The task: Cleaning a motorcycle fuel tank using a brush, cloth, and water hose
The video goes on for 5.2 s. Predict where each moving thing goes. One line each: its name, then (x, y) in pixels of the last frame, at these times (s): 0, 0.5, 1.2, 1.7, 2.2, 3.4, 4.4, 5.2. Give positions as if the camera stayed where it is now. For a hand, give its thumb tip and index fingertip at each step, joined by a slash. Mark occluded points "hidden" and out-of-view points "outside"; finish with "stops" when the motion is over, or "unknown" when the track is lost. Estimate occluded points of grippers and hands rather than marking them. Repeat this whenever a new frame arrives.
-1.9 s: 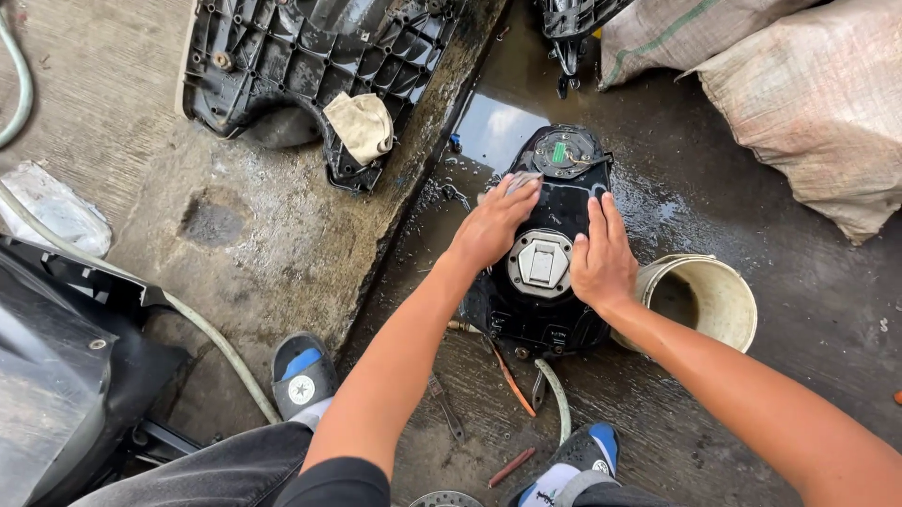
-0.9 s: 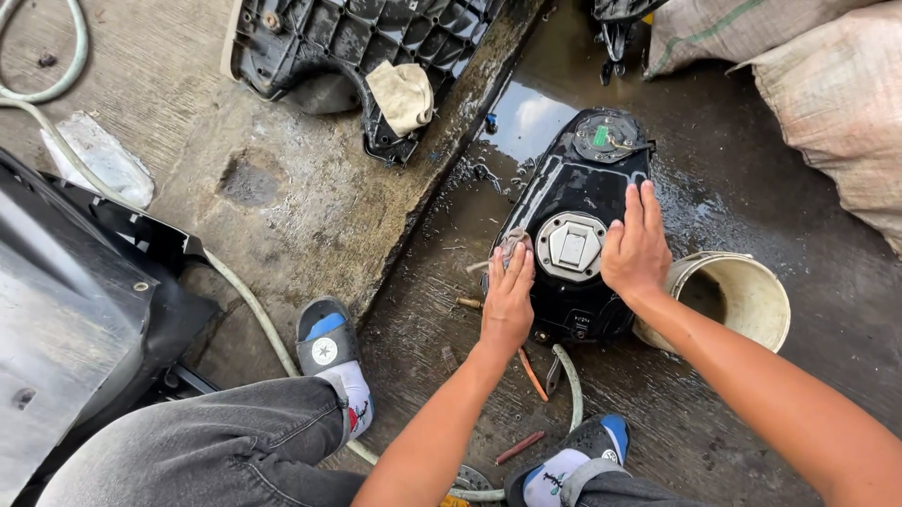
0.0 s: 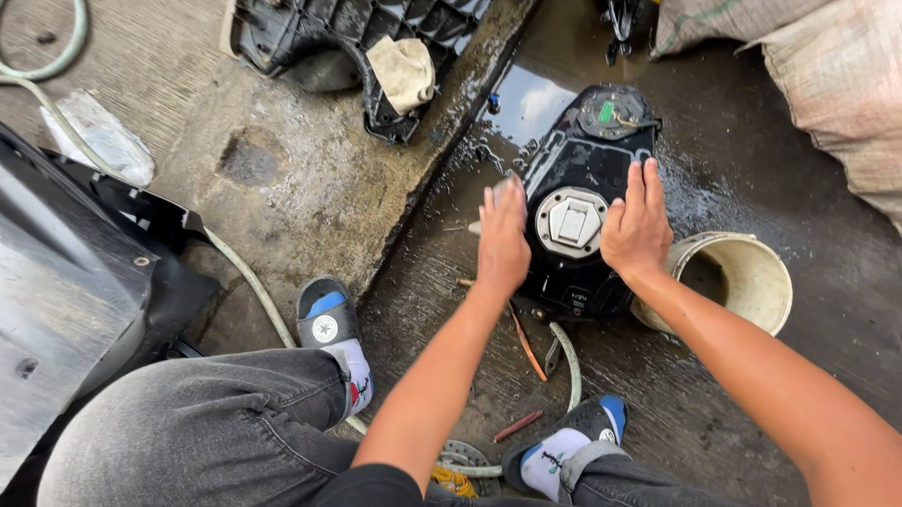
pinkish-grey wet rag: (500, 193) (518, 239) (594, 254) (650, 232) (618, 228) (592, 244) (589, 199) (762, 256)
silver fuel cap: (572, 223) (572, 223) (572, 223) (572, 223) (577, 212) (600, 171) (593, 178) (584, 212)
left hand: (513, 222)/(520, 183) (556, 270)/(540, 233) (608, 276)/(600, 250) (543, 238)/(580, 182) (549, 235)/(564, 196) (587, 164)/(585, 187) (581, 164)/(582, 181) (568, 226)/(594, 188)
right hand: (620, 201)/(636, 163) (621, 201)/(636, 161) (636, 210)/(630, 173) (658, 251)/(640, 225) (651, 259)/(623, 240) (593, 271)/(581, 253) (623, 193)/(609, 173) (823, 242)/(796, 227)

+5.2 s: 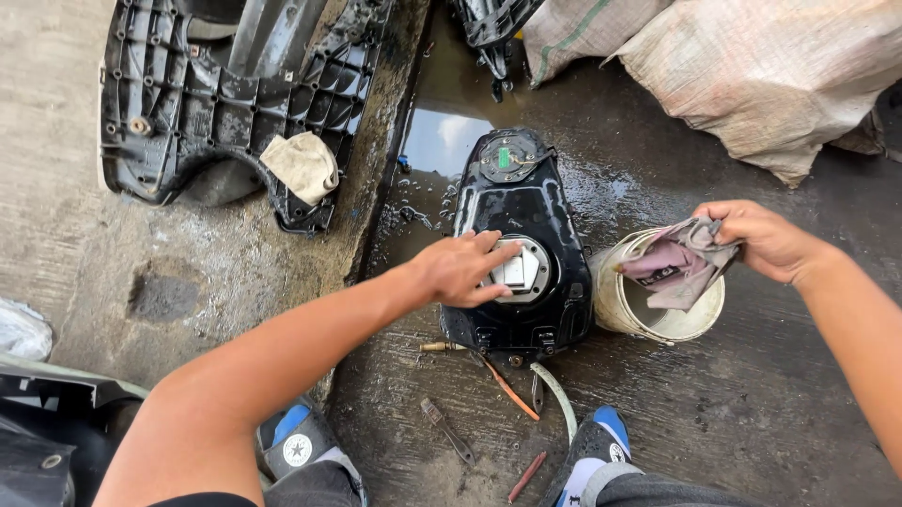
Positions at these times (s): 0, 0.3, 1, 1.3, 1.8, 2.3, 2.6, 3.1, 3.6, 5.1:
pinkish-grey wet rag: (679, 262) (665, 268) (617, 281) (615, 257) (608, 188) (469, 156) (471, 150) (475, 156) (481, 164) (507, 145)
left hand: (507, 286)/(519, 242) (503, 291)/(504, 235) (480, 279)/(482, 230) (492, 282)/(506, 225) (496, 279)/(511, 225) (493, 284)/(504, 234) (496, 280)/(508, 230) (492, 277)/(503, 229) (500, 278)/(510, 230) (493, 234)/(501, 220)
right hand: (722, 239)/(696, 232) (679, 267)/(663, 257) (617, 292)/(613, 278) (625, 296)/(617, 289) (628, 189)/(604, 183) (486, 156)/(469, 161) (485, 142)/(472, 143) (495, 155)/(482, 163) (498, 158)/(484, 165) (522, 136)/(516, 137)

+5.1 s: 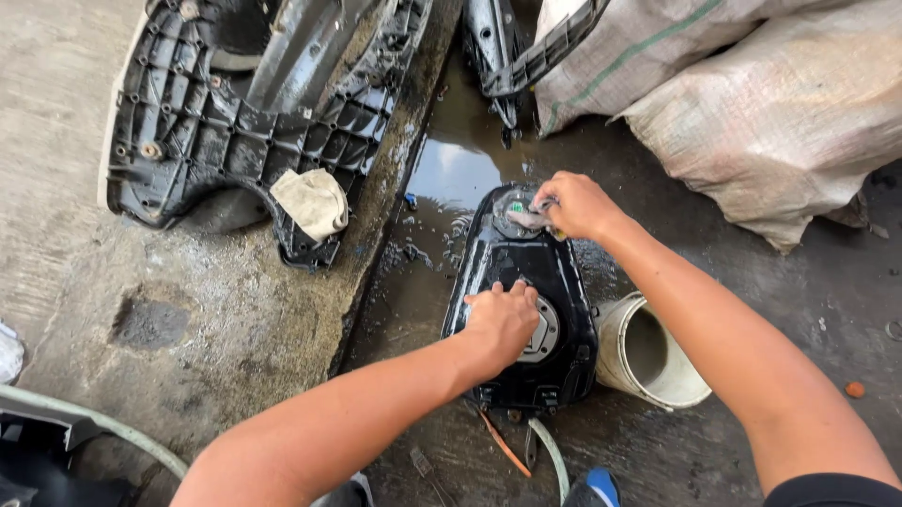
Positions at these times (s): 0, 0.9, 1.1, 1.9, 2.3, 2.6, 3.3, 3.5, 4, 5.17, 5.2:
pinkish-grey wet rag: (533, 215) (527, 233) (529, 246) (579, 336) (586, 359) (566, 292) (693, 357) (642, 347) hidden (550, 270) (554, 271)
left hand: (515, 310)/(523, 294) (509, 323)/(522, 292) (512, 337)/(526, 289) (508, 352)/(522, 296) (511, 353)/(526, 299) (509, 353)/(526, 296) (514, 355)/(530, 296) (512, 353)/(529, 294) stops
right hand: (550, 208)/(542, 208) (543, 231)/(532, 231) (547, 247)/(532, 248) (598, 328)/(572, 325) (609, 355)/(588, 356) (580, 274)/(573, 277) (684, 350)/(674, 325) (652, 359)/(637, 336) (643, 366)/(644, 370) (574, 281)/(566, 252) (577, 289)/(569, 258)

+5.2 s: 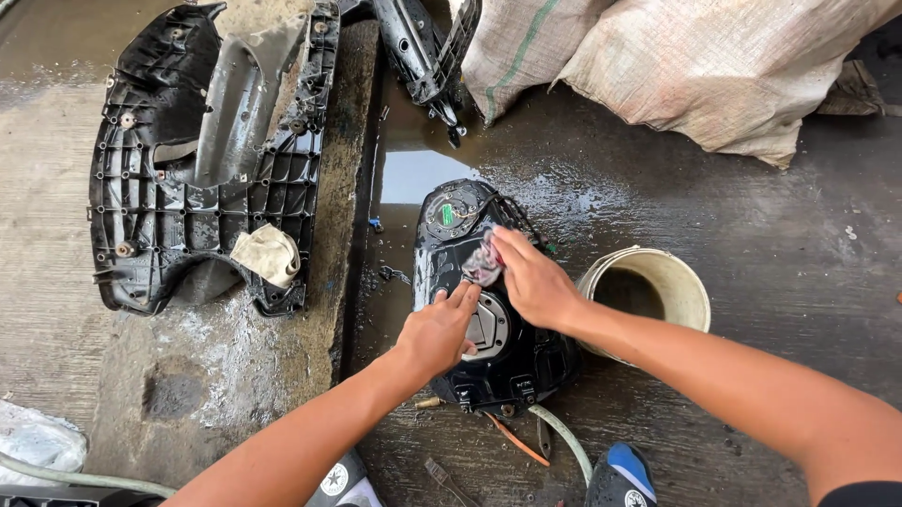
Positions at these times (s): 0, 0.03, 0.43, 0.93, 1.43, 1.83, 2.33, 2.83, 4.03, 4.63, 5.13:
pinkish-grey wet rag: (483, 261) (486, 262) (487, 226) (497, 208) (522, 236) (519, 230) (521, 236) (519, 237) (499, 282) (472, 239) (647, 322)
right hand: (509, 265)/(494, 239) (512, 272)/(498, 245) (500, 235)/(496, 218) (507, 215)/(498, 222) (524, 248)/(518, 238) (526, 237)/(513, 231) (528, 241)/(517, 235) (525, 244)/(516, 237) (520, 308)/(505, 275) (497, 234)/(472, 230) (643, 310)/(632, 306)

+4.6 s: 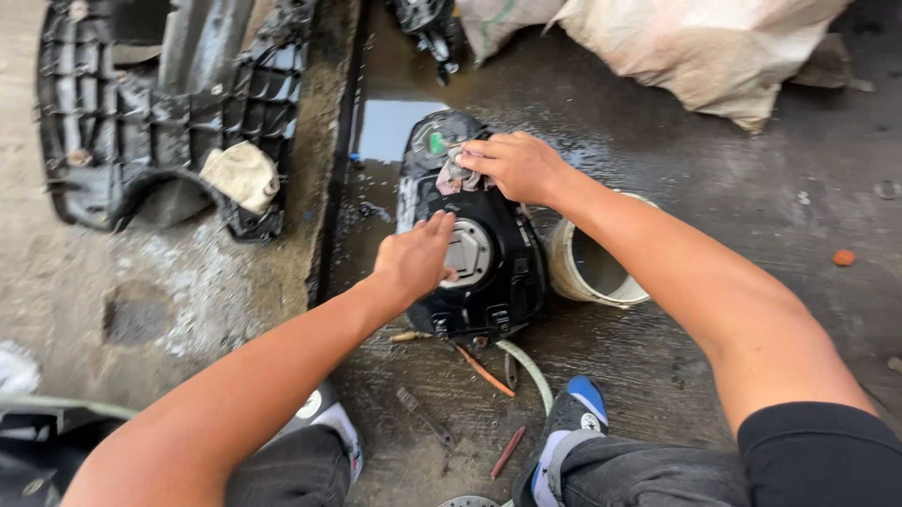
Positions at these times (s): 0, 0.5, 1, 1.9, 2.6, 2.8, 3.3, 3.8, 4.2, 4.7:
pinkish-grey wet rag: (458, 170) (617, 270) (599, 270) (418, 216) (431, 178) (418, 211) (419, 310) (415, 285) (414, 316) (399, 259)
left hand: (446, 276)/(444, 216) (451, 285)/(449, 223) (447, 266)/(445, 225) (426, 214)/(427, 194) (430, 189)/(416, 150) (417, 229)/(410, 193) (426, 321)/(408, 290) (423, 289)/(402, 257) (430, 329)/(405, 300) (421, 270)/(400, 243)
right hand: (484, 166)/(459, 160) (615, 258)/(604, 255) (613, 282)/(619, 279) (450, 221)/(450, 184) (455, 231)/(451, 195) (461, 234)/(454, 199) stops

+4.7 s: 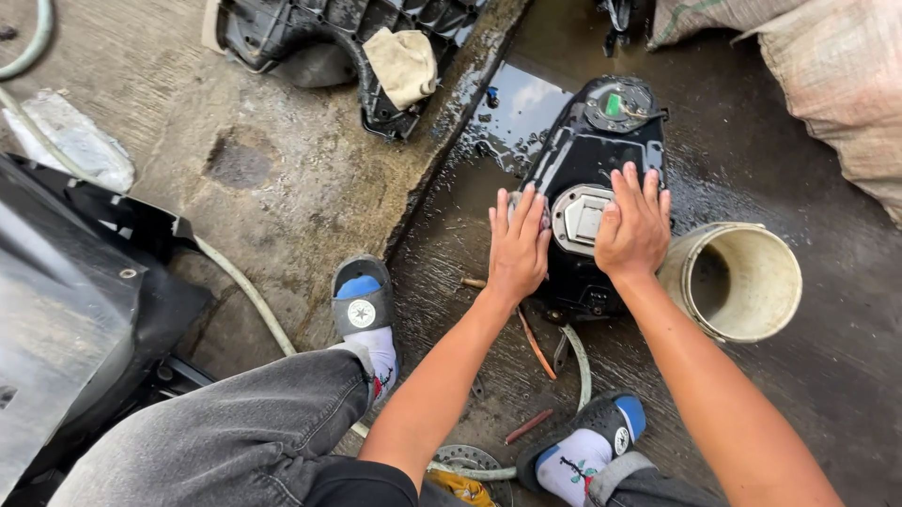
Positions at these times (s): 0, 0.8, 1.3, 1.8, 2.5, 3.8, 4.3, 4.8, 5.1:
pinkish-grey wet rag: (533, 211) (540, 269) (572, 289) (553, 286) (538, 292) (519, 287) (515, 266) (583, 298) (587, 301)
left hand: (549, 230)/(541, 195) (550, 287)/(550, 261) (566, 294)/(576, 288) (550, 298)/(560, 298) (560, 307)/(549, 306) (519, 280)/(519, 284) (518, 264)/(512, 262) (615, 305)/(603, 295) (596, 311)/(586, 296)

